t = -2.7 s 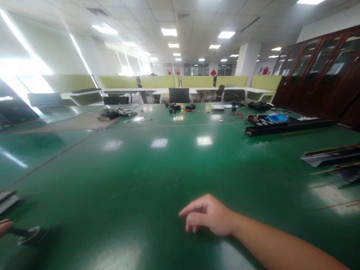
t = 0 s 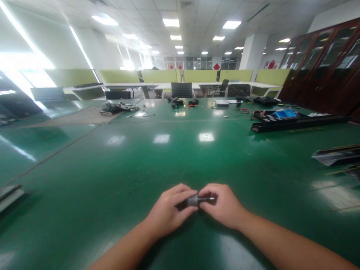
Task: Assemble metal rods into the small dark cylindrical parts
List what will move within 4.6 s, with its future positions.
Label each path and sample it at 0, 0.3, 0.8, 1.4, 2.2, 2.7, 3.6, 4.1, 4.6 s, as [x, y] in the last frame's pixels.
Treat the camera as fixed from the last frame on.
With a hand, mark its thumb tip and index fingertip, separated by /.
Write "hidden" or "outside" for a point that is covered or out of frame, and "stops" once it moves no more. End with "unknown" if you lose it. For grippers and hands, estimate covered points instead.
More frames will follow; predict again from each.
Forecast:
dark cylindrical part with metal rod: [193, 200] [193, 200] [192, 200] [192, 200] [191, 200] [191, 200] [189, 197] [187, 195] [185, 194]
left hand: [196, 207]/[200, 196] [196, 206]/[200, 195] [196, 207]/[200, 196] [195, 207]/[199, 196] [194, 207]/[199, 195] [193, 206]/[198, 195] [190, 203]/[194, 192] [189, 201]/[193, 191] [187, 199]/[191, 189]
right hand: [201, 204]/[197, 200] [201, 205]/[198, 200] [200, 205]/[198, 202] [200, 205]/[198, 202] [200, 204]/[200, 202] [200, 204]/[199, 201] [201, 200]/[200, 199] [202, 198]/[201, 197] [202, 197]/[202, 196]

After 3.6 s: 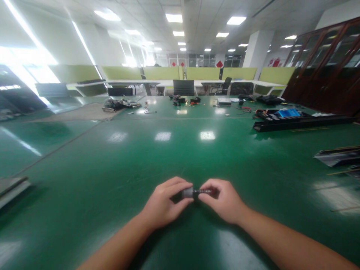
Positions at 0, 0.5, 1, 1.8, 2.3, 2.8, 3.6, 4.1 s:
dark cylindrical part with metal rod: [188, 193] [187, 191] [185, 190] [184, 189] stops
left hand: [190, 199]/[194, 188] [188, 196]/[193, 186] [187, 195]/[191, 185] [187, 195]/[191, 185] [186, 195]/[190, 184] stops
right hand: [201, 196]/[200, 195] [201, 194]/[200, 193] [202, 193]/[201, 192] [203, 192]/[203, 191] stops

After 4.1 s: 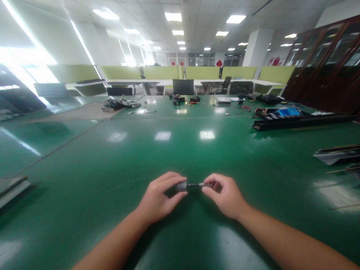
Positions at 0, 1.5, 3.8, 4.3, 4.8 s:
dark cylindrical part with metal rod: [182, 186] [57, 226] hidden hidden [104, 175]
left hand: [184, 192]/[188, 181] [108, 208]/[96, 188] unknown
right hand: [203, 189]/[204, 188] [187, 204]/[189, 201] [187, 210]/[178, 221] [185, 215]/[177, 224] [191, 198]/[191, 200]

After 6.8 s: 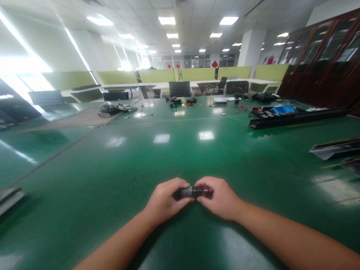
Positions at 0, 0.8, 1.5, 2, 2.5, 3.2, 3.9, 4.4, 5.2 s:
right hand: [201, 199]/[195, 192] [197, 198]/[194, 195] [198, 198]/[196, 197] [198, 198]/[197, 197] [198, 197]/[197, 197] [198, 197]/[198, 196] [199, 194]/[199, 194] [200, 194]/[199, 193] [201, 191]/[200, 192]

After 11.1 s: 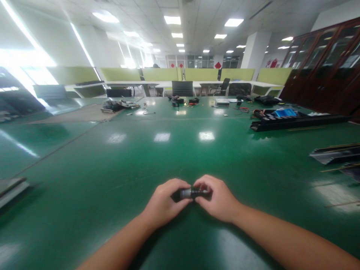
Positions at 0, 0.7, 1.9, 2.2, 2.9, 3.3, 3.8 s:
right hand: [201, 199]/[195, 190] [197, 199]/[193, 196] [196, 199]/[194, 197] [196, 200]/[194, 197] [196, 199]/[195, 197] stops

